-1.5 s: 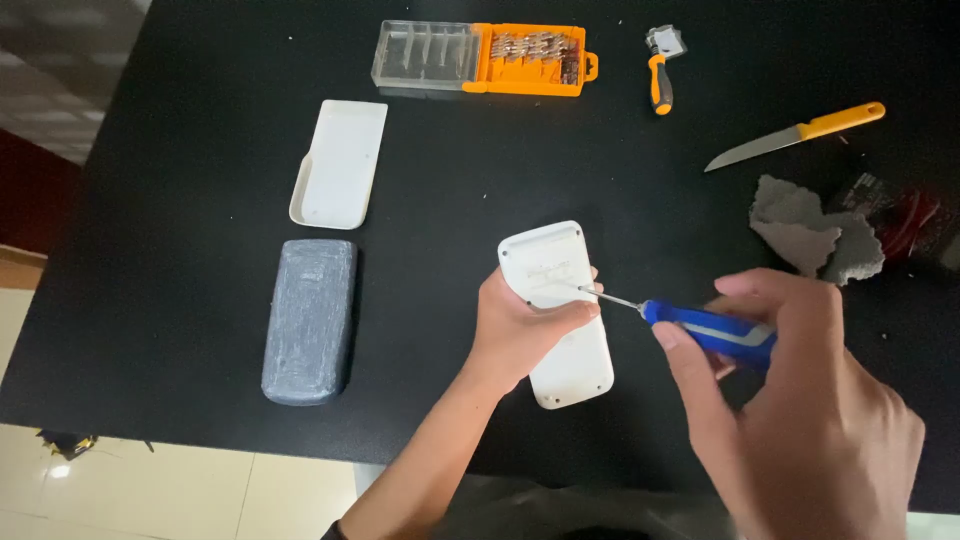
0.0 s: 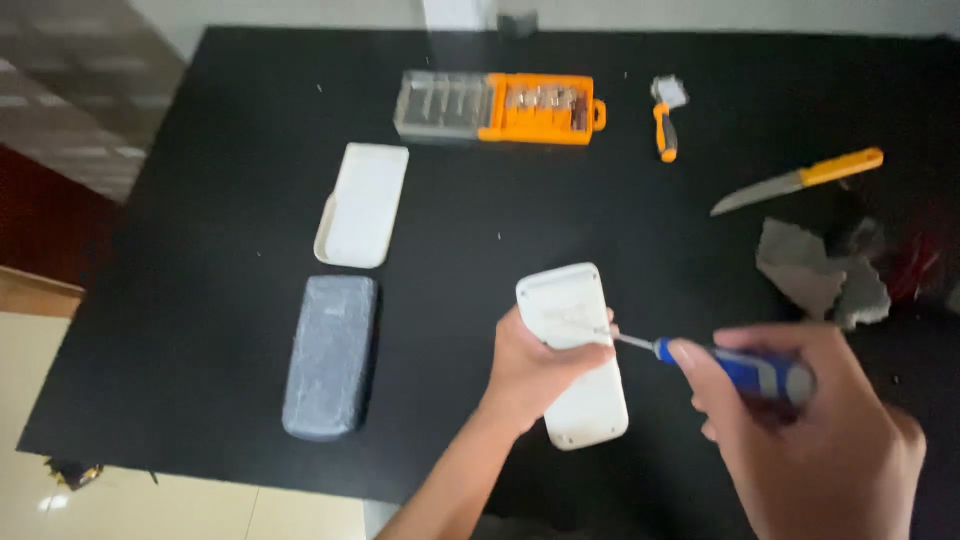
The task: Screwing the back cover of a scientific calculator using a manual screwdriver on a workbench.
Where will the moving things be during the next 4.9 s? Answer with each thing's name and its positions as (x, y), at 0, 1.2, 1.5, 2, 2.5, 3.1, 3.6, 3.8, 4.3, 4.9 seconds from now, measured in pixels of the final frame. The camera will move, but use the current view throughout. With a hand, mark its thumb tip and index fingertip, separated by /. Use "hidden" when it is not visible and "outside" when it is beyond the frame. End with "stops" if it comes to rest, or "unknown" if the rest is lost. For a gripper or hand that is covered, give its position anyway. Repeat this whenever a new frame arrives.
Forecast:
white scientific calculator: (571, 355) (573, 347) (571, 347) (568, 347) (569, 347) (570, 346) (570, 348) (571, 348) (577, 342) (572, 308)
blue-handled screwdriver: (702, 360) (697, 371) (694, 369) (697, 357) (697, 367) (699, 365) (699, 360) (693, 371) (799, 358) (717, 374)
left hand: (608, 352)/(601, 305) (610, 335)/(587, 284) (610, 335)/(589, 288) (606, 338)/(588, 292) (607, 337)/(588, 292) (607, 338)/(586, 290) (608, 339)/(589, 295) (609, 339)/(595, 296) (604, 303)/(578, 276) (593, 266)/(516, 224)
right hand: (681, 341)/(722, 352) (708, 398)/(708, 353) (687, 390)/(708, 355) (696, 339)/(747, 328) (696, 381)/(721, 341) (683, 374)/(756, 334) (698, 358)/(755, 334) (699, 338)/(736, 351) (829, 341)/(802, 349) (720, 377)/(700, 384)

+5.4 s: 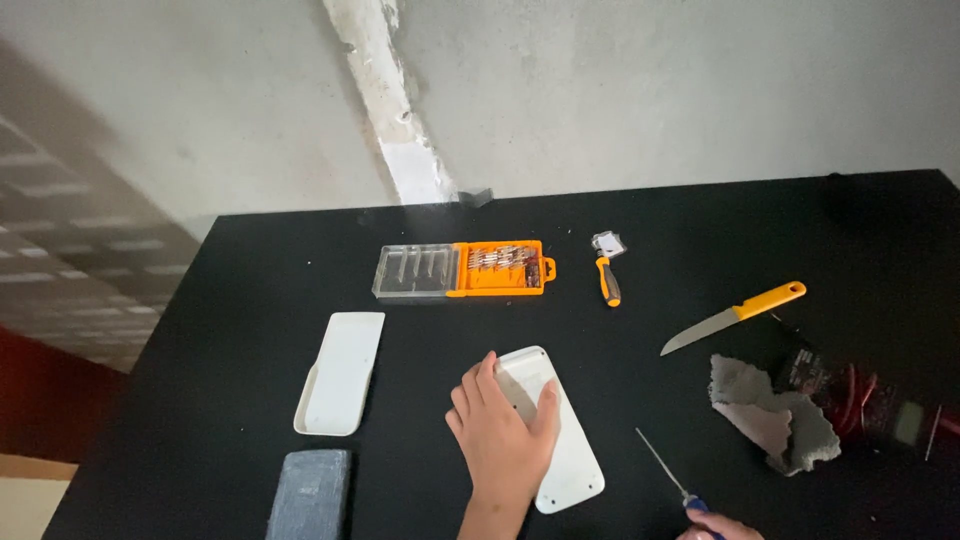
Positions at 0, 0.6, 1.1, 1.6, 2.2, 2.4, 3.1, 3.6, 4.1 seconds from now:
white scientific calculator: (549, 429) (542, 385) (544, 376) stops
blue-handled screwdriver: (699, 500) (687, 491) (664, 382) (648, 363) (673, 356) (663, 351) (633, 361) (636, 366) (635, 369)
left hand: (548, 386)/(493, 357) (547, 343)/(502, 317) (507, 315)/(503, 306) (506, 300)/(508, 316) (496, 338)/(499, 338) (519, 361)/(523, 358) (600, 420)/(595, 422) (568, 397)/(569, 399) (533, 436)/(537, 439)

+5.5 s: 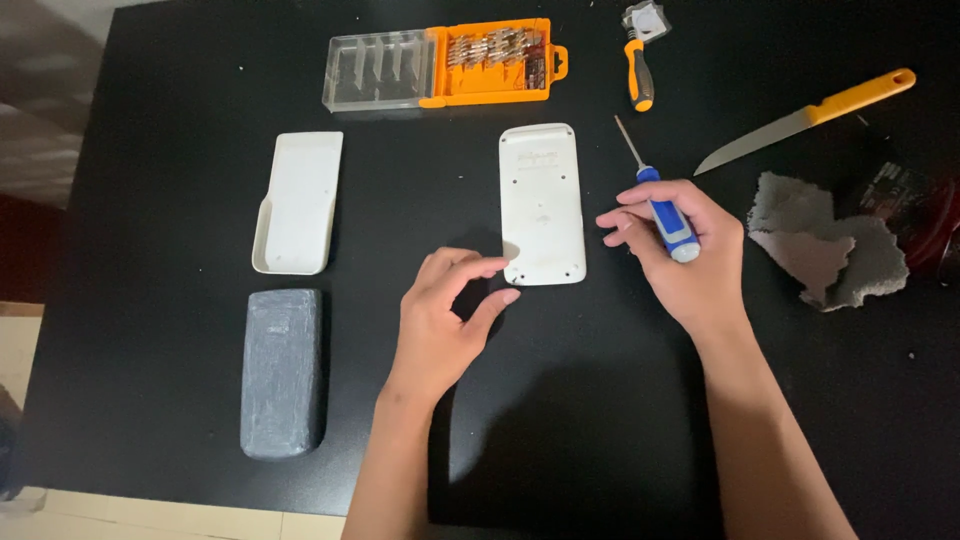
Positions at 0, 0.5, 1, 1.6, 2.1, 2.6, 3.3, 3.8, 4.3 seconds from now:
blue-handled screwdriver: (654, 189) (654, 189) (645, 188) (617, 187) stops
tiny screw: (514, 278) (515, 281) (515, 277) (517, 275) (531, 299) (545, 323) (527, 276) stops
left hand: (515, 289)/(507, 264) (512, 285)/(507, 267) (511, 281)/(506, 266) (519, 279)/(512, 261) (540, 344)/(533, 325) (537, 328)/(539, 328) (522, 274)/(520, 276) (523, 276)/(523, 278) (525, 291)/(502, 250)
right hand: (619, 217)/(618, 201) (620, 219)/(617, 202) (603, 227)/(608, 204) (567, 267)/(581, 224) (572, 260)/(584, 220) stops

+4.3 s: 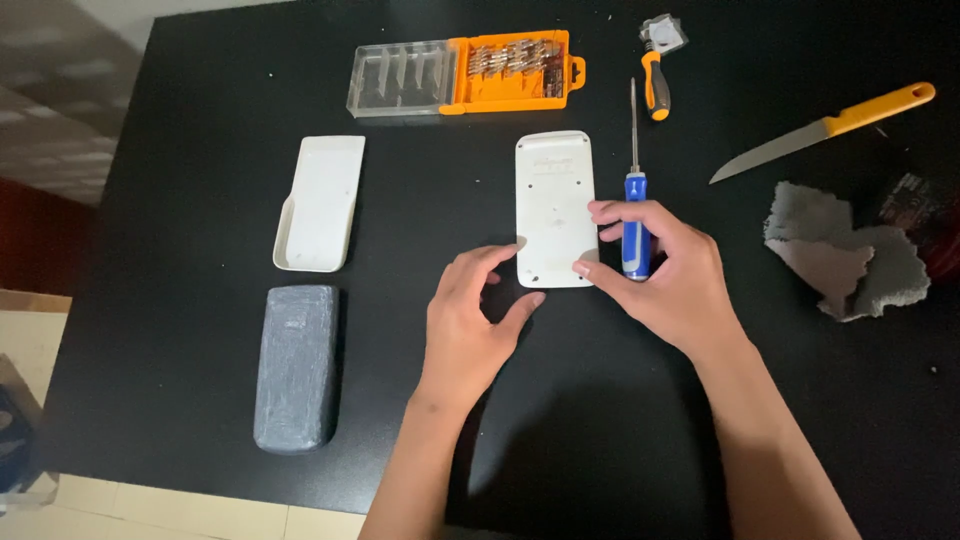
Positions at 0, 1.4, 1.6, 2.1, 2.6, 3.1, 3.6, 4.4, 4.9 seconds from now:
white scientific calculator: (557, 208) (556, 209) (556, 210) (555, 209) (558, 210) (557, 209) (561, 205) (548, 293) (536, 294)
blue-handled screwdriver: (634, 187) (632, 192) (631, 191) (631, 192) (633, 191) (637, 190) (655, 187) (665, 278) (638, 307)
left hand: (538, 293)/(516, 251) (536, 285)/(531, 286) (530, 276)/(520, 278) (538, 278)/(529, 280) (537, 282)/(533, 279) (533, 277)/(492, 241) (541, 261)/(499, 228) (561, 354)/(553, 317) (560, 363)/(542, 310)
right hand: (588, 265)/(598, 225) (589, 264)/(594, 228) (589, 260)/(594, 226) (588, 262)/(593, 225) (587, 262)/(592, 226) (588, 263)/(594, 221) (583, 261)/(613, 203) (590, 361)/(627, 290) (565, 376)/(606, 317)

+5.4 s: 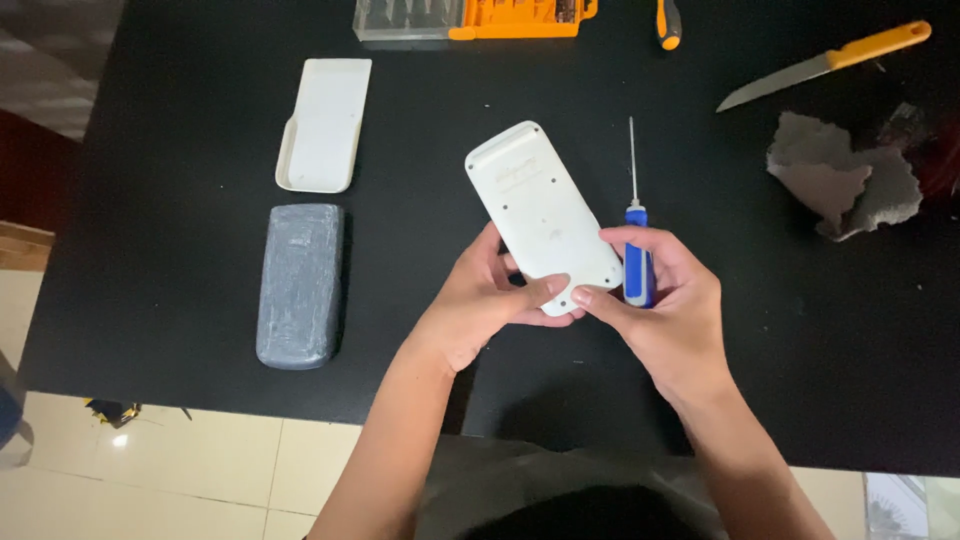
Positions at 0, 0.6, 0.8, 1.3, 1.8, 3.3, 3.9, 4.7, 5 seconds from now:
white scientific calculator: (543, 219) (530, 219) (526, 216) (520, 211) stops
blue-handled screwdriver: (636, 220) (680, 276) (683, 319) (662, 342) (660, 342) (649, 321) (603, 287) (596, 270) (604, 269)
left hand: (566, 283)/(552, 225) (563, 284)/(536, 223) (566, 280)/(534, 223) (559, 266)/(526, 219) stops
right hand: (577, 297)/(605, 240) (654, 319)/(666, 268) (665, 361)/(695, 294) (662, 371)/(667, 338) (657, 366)/(668, 342) (655, 343)/(645, 320) (637, 308)/(609, 277) (594, 288)/(585, 222) (638, 298)/(590, 205)

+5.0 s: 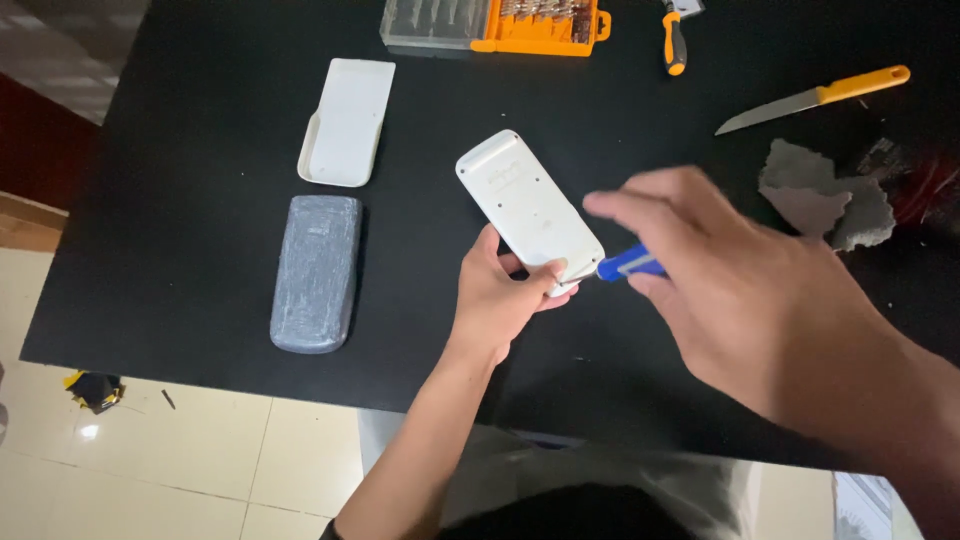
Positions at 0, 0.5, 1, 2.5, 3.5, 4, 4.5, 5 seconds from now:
right hand: (644, 295)/(606, 208) (643, 298)/(613, 236) (617, 267)/(619, 212) (608, 261)/(619, 193) (610, 248)/(607, 171) (611, 265)/(617, 181) (631, 270)/(620, 155) (606, 268)/(611, 192)

